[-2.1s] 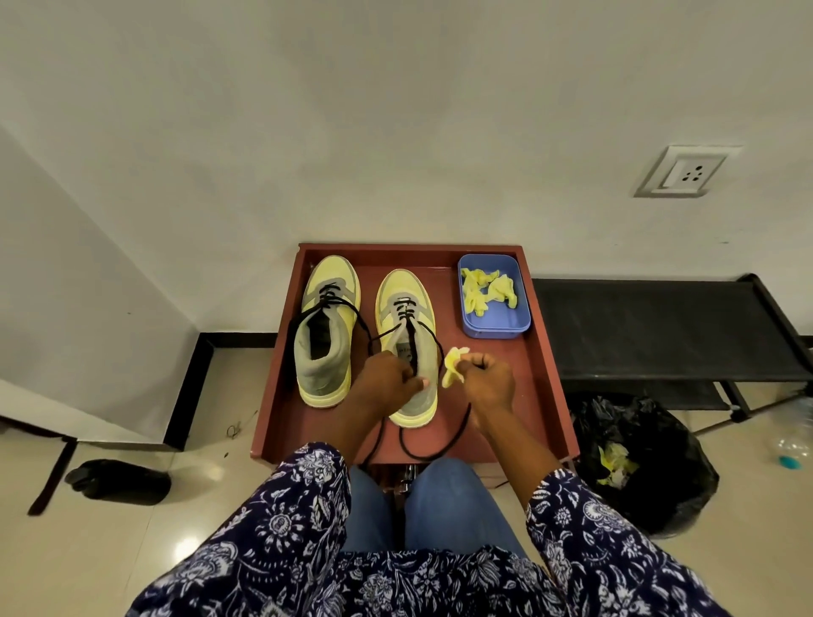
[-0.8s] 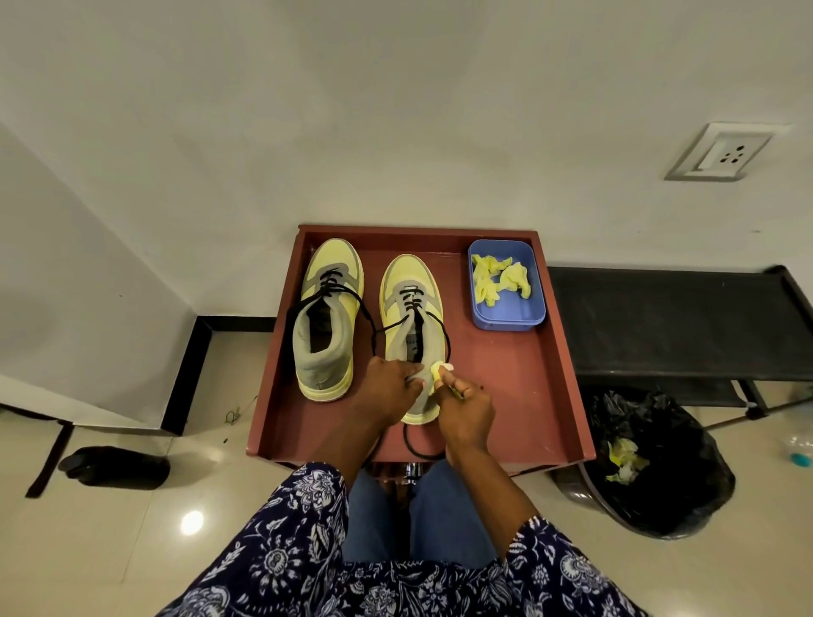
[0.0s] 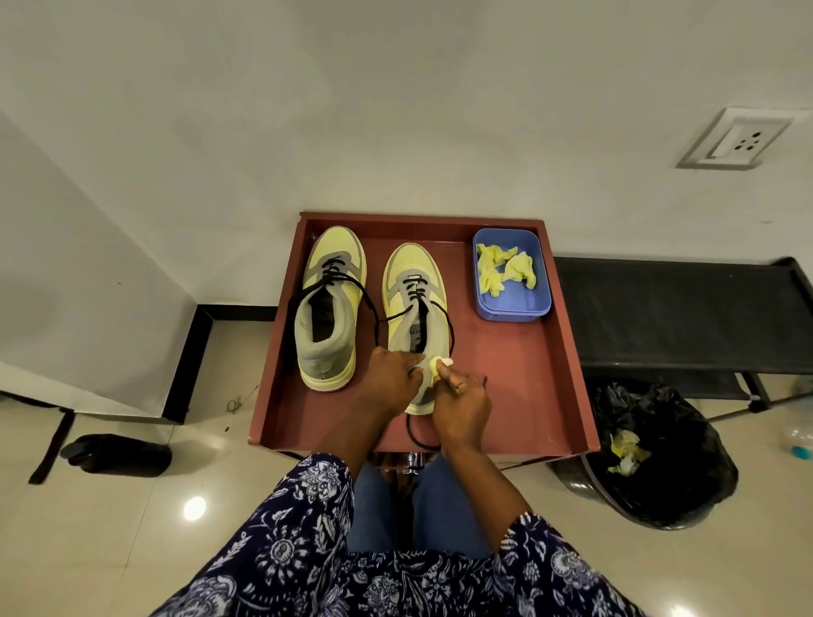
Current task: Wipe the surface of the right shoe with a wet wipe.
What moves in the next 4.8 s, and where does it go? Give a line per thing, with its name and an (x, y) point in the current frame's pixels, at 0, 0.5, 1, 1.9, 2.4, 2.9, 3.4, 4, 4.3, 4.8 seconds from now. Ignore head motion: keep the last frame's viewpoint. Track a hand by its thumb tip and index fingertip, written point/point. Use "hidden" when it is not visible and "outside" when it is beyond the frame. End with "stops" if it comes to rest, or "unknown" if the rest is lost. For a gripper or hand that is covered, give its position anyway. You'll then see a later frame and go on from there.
crumpled yellow wet wipe: (440, 366) (437, 374) (448, 348) (445, 358) (447, 344) (432, 398) (433, 393) (445, 357) (440, 389) (453, 353)
right hand: (443, 378)/(441, 362) (439, 385)/(439, 370) (454, 355)/(452, 343) (449, 365)/(447, 351) (455, 354)/(450, 337) (427, 405)/(432, 393) (431, 402)/(430, 391) (448, 370)/(446, 355) (437, 394)/(436, 385) (456, 359)/(452, 342)

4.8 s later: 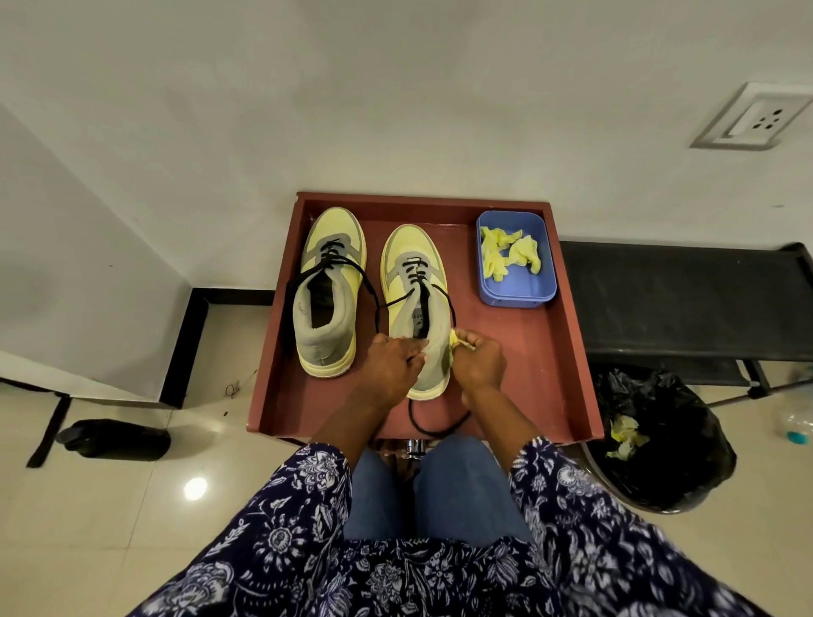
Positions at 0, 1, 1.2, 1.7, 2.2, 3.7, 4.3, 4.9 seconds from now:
crumpled yellow wet wipe: (456, 340) (456, 357) (458, 331) (457, 354) (456, 318) (451, 382) (452, 347) (444, 368)
left hand: (423, 350)/(426, 337) (424, 350)/(426, 335) (424, 350)/(426, 335) (424, 351)/(427, 336) (428, 352)/(426, 343) (441, 337)/(432, 333) (433, 341)/(430, 332) (427, 343)/(424, 331)
right hand: (459, 346)/(455, 329) (458, 367)/(447, 347) (454, 339)/(447, 322) (458, 369)/(451, 339) (453, 328)/(447, 312) (426, 382)/(424, 375) (442, 359)/(437, 335) (448, 382)/(444, 357)

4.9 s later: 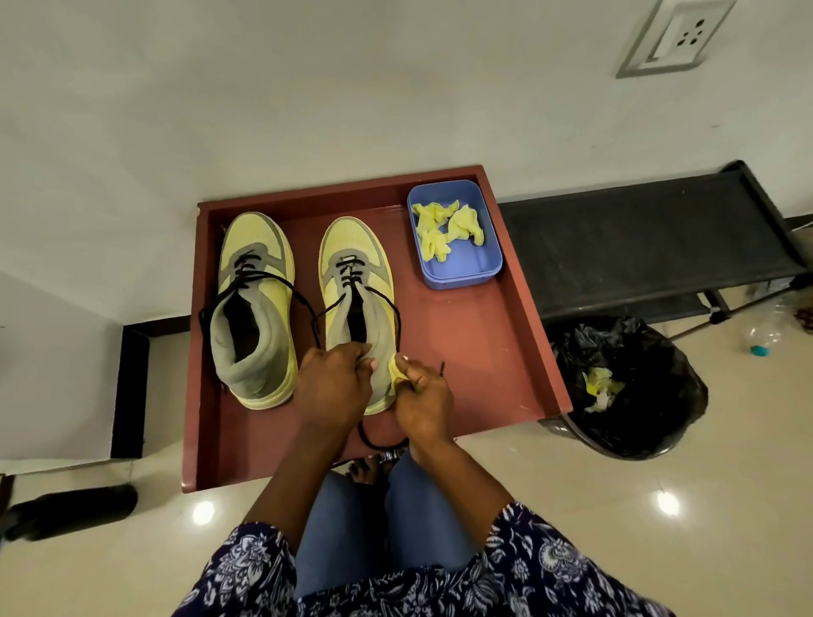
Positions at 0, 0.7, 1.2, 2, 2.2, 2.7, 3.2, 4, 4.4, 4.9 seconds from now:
crumpled yellow wet wipe: (396, 370) (396, 354) (389, 300) (400, 357) (397, 319) (399, 351) (390, 358) (397, 360) (394, 363) (387, 298)
left hand: (368, 351)/(364, 337) (364, 354)/(361, 342) (361, 358)/(360, 350) (360, 354)/(359, 344) (360, 359)/(362, 347) (364, 351)/(360, 336) (364, 348)/(362, 334) (357, 352)/(360, 336) (339, 370)/(341, 355) (358, 342)/(342, 337)
right hand: (402, 386)/(394, 358) (396, 372)/(388, 355) (396, 307)/(384, 294) (404, 370)/(388, 355) (403, 332)/(389, 329) (405, 367)/(397, 344) (399, 370)/(391, 348) (403, 376)/(394, 353) (398, 373)/(388, 349) (390, 306)/(385, 294)

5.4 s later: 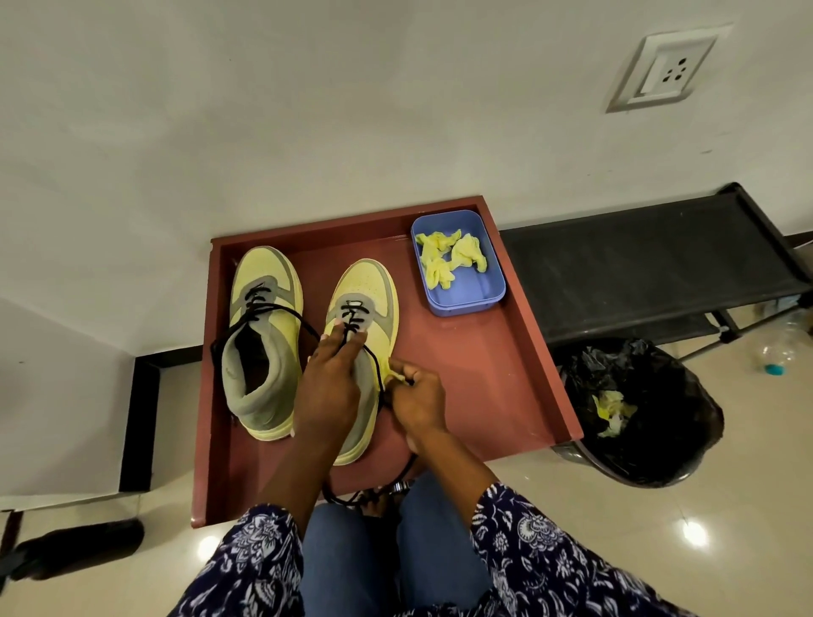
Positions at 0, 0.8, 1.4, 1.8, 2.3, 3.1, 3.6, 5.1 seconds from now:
yellow and grey sneaker with black laces: (357, 352) (358, 358) (359, 359) (357, 366) (344, 379) stops
crumpled yellow wet wipe: (393, 375) (392, 335) (383, 323) (392, 360) (392, 291) (393, 361) (395, 325) (372, 312)
left hand: (339, 363)/(359, 328) (339, 377)/(357, 341) (342, 380)/(356, 346) (340, 379)/(354, 350) (327, 400)/(348, 376) (328, 399)/(348, 372) (327, 399)/(349, 373) (323, 403)/(346, 371)
right hand: (388, 380)/(387, 361) (401, 350)/(392, 329) (391, 336)/(380, 317) (403, 375)/(394, 354) (406, 293)/(397, 278) (396, 385)/(400, 362) (404, 337)/(405, 318) (380, 336)/(361, 317)

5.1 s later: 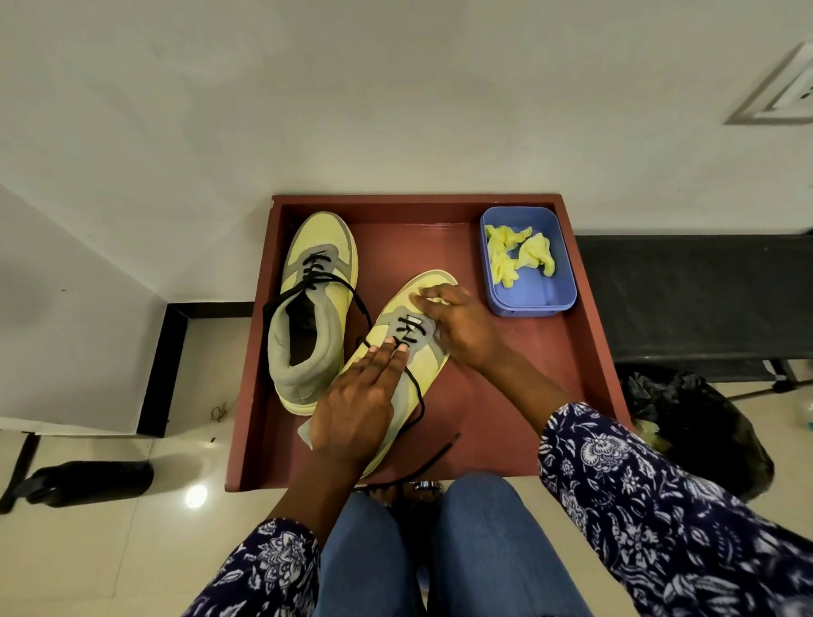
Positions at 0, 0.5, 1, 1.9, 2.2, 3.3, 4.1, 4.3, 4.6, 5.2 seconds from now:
yellow and grey sneaker with black laces: (394, 364) (394, 363) (395, 365) (398, 368) (399, 369) (466, 357) (439, 334) (437, 331) stops
crumpled yellow wet wipe: (431, 299) (427, 281) (392, 307) (437, 350) (445, 366) (608, 360) (485, 408) (477, 406) (476, 402) (463, 411)
left hand: (375, 387)/(400, 357) (375, 383)/(400, 353) (373, 386)/(399, 355) (381, 385)/(399, 360) (371, 380)/(398, 346) (456, 319)/(474, 313) (447, 299)/(451, 301) (442, 295)/(449, 296) (435, 304)/(450, 272) (440, 368)/(435, 303)
right hand: (434, 326)/(417, 303) (441, 280)/(429, 268) (404, 300)/(383, 296) (444, 367)/(443, 341) (461, 382)/(453, 357) (627, 375)/(620, 347) (489, 417)/(485, 398) (480, 414)/(478, 395) (489, 413)/(480, 386) (456, 431)/(447, 422)

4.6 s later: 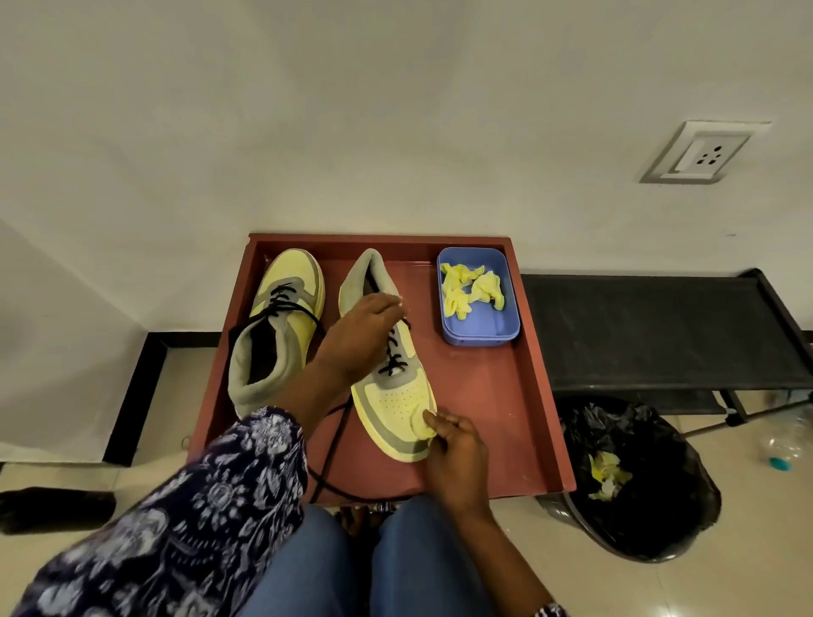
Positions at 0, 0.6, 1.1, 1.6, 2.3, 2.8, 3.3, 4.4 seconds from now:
crumpled yellow wet wipe: (423, 424) (409, 431) (396, 430) (427, 407) (418, 423) (423, 367) (415, 416) (429, 402)
left hand: (385, 331)/(399, 303) (390, 391)/(387, 330) (384, 388)/(390, 329) (384, 388)/(388, 330) (386, 387)/(387, 330) (386, 408)/(382, 334) (389, 410)/(369, 341) (389, 409)/(367, 338)
right hand: (434, 434)/(428, 409) (401, 449)/(395, 441) (390, 458)/(382, 448) (437, 408)/(426, 393) (421, 444)/(410, 426) (434, 383)/(423, 364) (412, 440)/(405, 420) (433, 402)/(429, 386)

